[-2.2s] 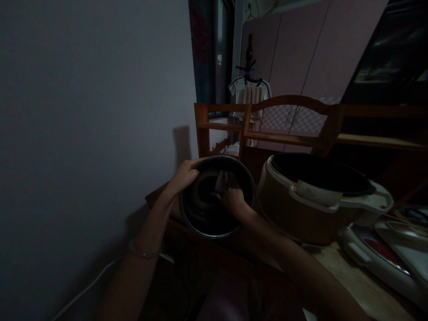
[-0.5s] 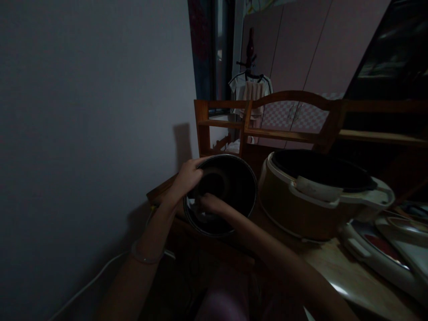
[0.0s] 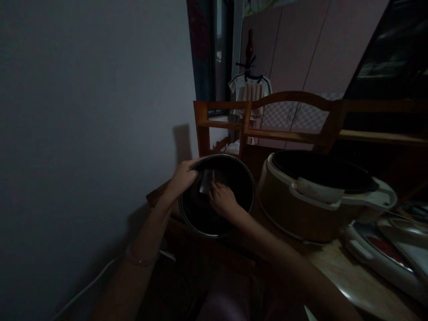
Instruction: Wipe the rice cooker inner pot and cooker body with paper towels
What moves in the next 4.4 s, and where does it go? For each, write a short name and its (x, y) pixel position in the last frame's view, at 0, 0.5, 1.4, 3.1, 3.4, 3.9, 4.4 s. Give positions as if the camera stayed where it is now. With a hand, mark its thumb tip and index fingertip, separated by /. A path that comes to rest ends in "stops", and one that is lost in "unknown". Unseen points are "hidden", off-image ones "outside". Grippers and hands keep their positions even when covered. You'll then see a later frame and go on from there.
white paper towel: (207, 181) (204, 180) (207, 179) (225, 183) (218, 175) (198, 187) (197, 197)
right hand: (209, 191)/(210, 179) (206, 190)/(206, 180) (209, 189)/(206, 179) (226, 199)/(223, 197) (218, 190)/(214, 186) (201, 197)/(192, 187) (205, 205)/(193, 203)

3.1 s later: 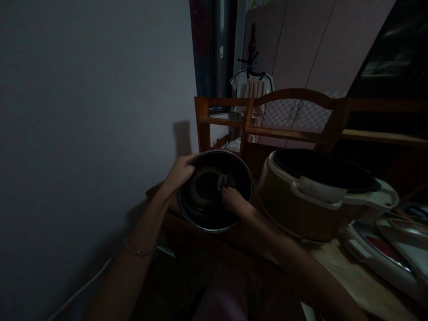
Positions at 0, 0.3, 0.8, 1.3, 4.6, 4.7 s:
dark metal inner pot: (215, 191) (218, 194) (217, 192) (216, 193) (223, 194) (222, 193)
white paper towel: (225, 181) (218, 172) (197, 184) (197, 194) (219, 174) (223, 180)
left hand: (194, 171)/(208, 154) (198, 171)/(214, 156) (196, 171)/(211, 155) (195, 171)/(210, 156) (207, 171)/(222, 157) (206, 170)/(221, 157)
right hand: (226, 197)/(223, 195) (218, 187)/(214, 183) (201, 194)/(192, 184) (205, 202)/(192, 200) (219, 181)/(214, 175) (222, 186)/(217, 176)

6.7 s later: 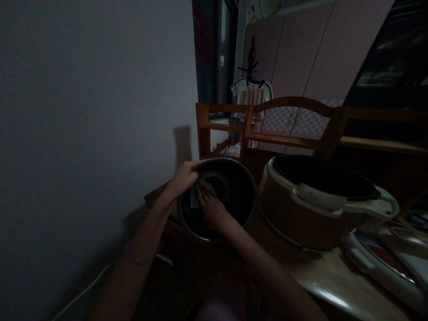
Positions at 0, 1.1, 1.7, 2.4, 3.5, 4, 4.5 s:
white paper towel: (200, 193) (217, 183) (199, 198) (207, 214) (234, 202) (234, 197) (229, 185)
right hand: (203, 211)/(197, 192) (215, 198)/(216, 177) (200, 211)/(191, 197) (215, 221)/(213, 223) (235, 213)/(232, 212) (234, 211)/(231, 210) (230, 201)/(228, 199)

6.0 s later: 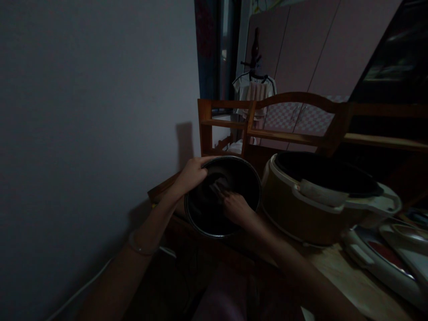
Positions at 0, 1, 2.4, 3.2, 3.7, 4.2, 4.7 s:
dark metal inner pot: (223, 196) (224, 196) (231, 198) (233, 198) (231, 196) stops
white paper towel: (219, 188) (224, 190) (240, 218) (224, 229) (222, 228) stops
left hand: (206, 172)/(224, 157) (209, 171)/(226, 157) (221, 173)/(239, 160) (225, 173)/(244, 161) (222, 170)/(240, 157) (221, 170)/(239, 158) (224, 170)/(233, 156)
right hand: (226, 205)/(216, 192) (238, 191)/(223, 188) (240, 230)/(233, 215) (227, 245)/(220, 223) (227, 243)/(219, 222) (227, 243)/(219, 221) (229, 239)/(217, 222)

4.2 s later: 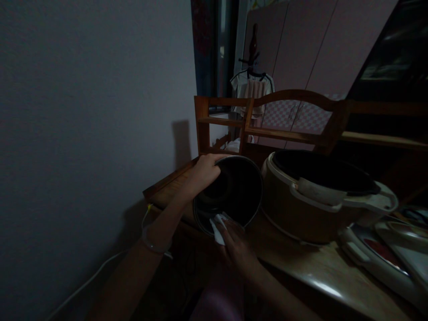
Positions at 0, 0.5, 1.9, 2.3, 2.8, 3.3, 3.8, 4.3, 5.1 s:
dark metal inner pot: (227, 195) (225, 195) (226, 191) (218, 193) (218, 192) (225, 195) stops
white paper towel: (219, 227) (218, 226) (214, 221) (206, 224) (205, 223) (214, 225) (228, 224) (237, 214) (236, 215)
left hand: (218, 168)/(236, 156) (221, 168)/(230, 154) (207, 207)/(209, 189) (193, 198)/(185, 175) (194, 186)/(195, 162) (204, 185)/(213, 161) (205, 184)/(213, 160) (206, 185)/(215, 161) (208, 185)/(220, 161)
right hand: (224, 243)/(216, 221) (226, 239)/(214, 222) (219, 238)/(211, 218) (206, 247)/(201, 221) (205, 245)/(201, 221) (214, 246)/(210, 222) (231, 241)/(225, 218) (234, 227)/(234, 207) (235, 225)/(232, 209)

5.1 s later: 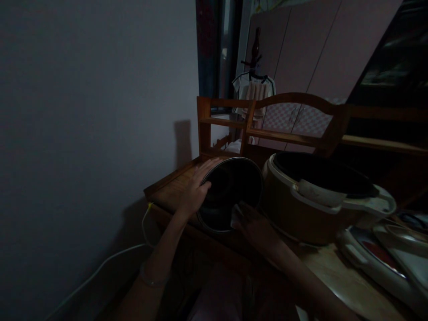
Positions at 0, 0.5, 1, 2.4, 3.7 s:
dark metal inner pot: (230, 194) (229, 193) (229, 194) (228, 194) (218, 195)
white paper towel: (237, 215) (239, 209) (236, 213) (232, 219) (220, 224)
left hand: (210, 185)/(222, 161) (209, 185)/(221, 161) (209, 183)/(220, 160) (209, 184)/(220, 161) (200, 176)/(209, 155)
right hand: (235, 225)/(233, 209) (235, 219)/(235, 204) (232, 224)/(234, 207) (229, 231)/(228, 213) (225, 234)/(216, 219)

